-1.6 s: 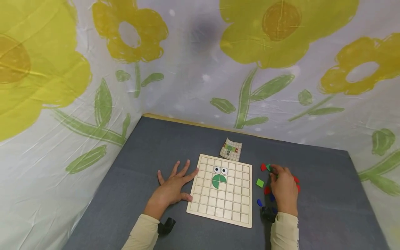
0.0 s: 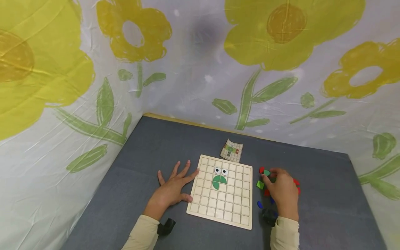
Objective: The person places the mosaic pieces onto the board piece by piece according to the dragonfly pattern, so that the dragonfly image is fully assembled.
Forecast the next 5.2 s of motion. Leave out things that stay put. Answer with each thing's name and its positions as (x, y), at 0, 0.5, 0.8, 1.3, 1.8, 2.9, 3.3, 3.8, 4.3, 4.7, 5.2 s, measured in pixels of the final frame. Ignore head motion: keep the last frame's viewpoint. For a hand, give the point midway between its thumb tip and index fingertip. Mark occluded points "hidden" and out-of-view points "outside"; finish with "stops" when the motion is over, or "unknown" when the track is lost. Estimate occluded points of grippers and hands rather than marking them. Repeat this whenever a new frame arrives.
dark green quarter-circle tile: (266, 173) (247, 176) (234, 181) (225, 187) stops
right hand: (260, 173) (241, 176) (228, 180) (219, 187) (217, 188) (216, 186) (219, 189) (217, 188) (219, 186) (227, 182) (249, 179)

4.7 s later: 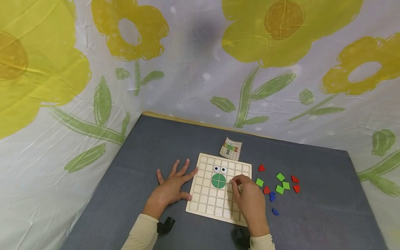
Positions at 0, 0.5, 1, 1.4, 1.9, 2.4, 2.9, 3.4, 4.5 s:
light green square tile: (279, 189) (279, 189) (279, 189) (279, 189) (279, 189) (278, 188) (256, 179) (232, 175) (209, 174)
right hand: (226, 180) (248, 177) (273, 183) (274, 189) (273, 189) (272, 188) (251, 179) (228, 176) (205, 174)

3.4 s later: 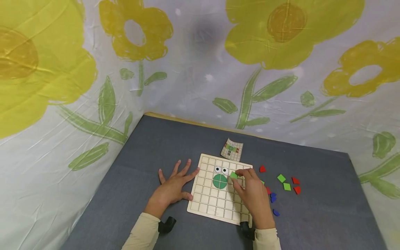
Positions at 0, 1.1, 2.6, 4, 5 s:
light green square tile: (234, 176) (211, 174) stops
right hand: (229, 176) (207, 174) (204, 176) (240, 166) (257, 168)

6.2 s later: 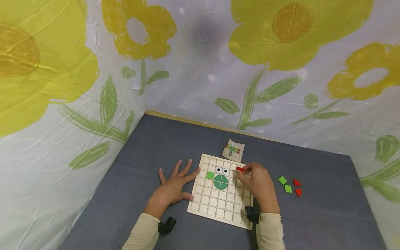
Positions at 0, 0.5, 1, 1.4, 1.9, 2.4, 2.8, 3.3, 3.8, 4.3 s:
red quarter-circle tile: (240, 169) (218, 171) (205, 173) stops
right hand: (235, 171) (213, 172) (201, 174) (200, 174) (198, 174) (199, 173) (208, 173) (227, 173) (246, 177) (257, 182)

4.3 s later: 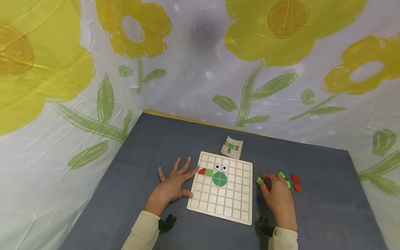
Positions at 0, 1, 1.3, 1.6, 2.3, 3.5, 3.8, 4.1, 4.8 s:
light green square tile: (259, 181) (256, 177) (242, 175) (233, 175) (216, 177) (208, 179) stops
right hand: (256, 179) (251, 177) (237, 176) (229, 176) (211, 178) (203, 181) stops

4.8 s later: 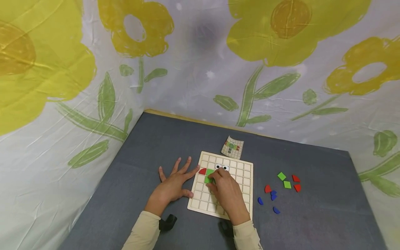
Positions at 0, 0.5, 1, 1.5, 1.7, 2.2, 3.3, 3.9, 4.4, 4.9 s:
red quarter-circle tile: (267, 189) (267, 189) (267, 189) (267, 189) (267, 189) (267, 189) (264, 187) (240, 178) (219, 177) (207, 177)
right hand: (203, 182) (204, 181) (215, 179) (240, 179) (249, 180) (266, 184) (260, 186) (237, 179) (217, 178) (204, 178)

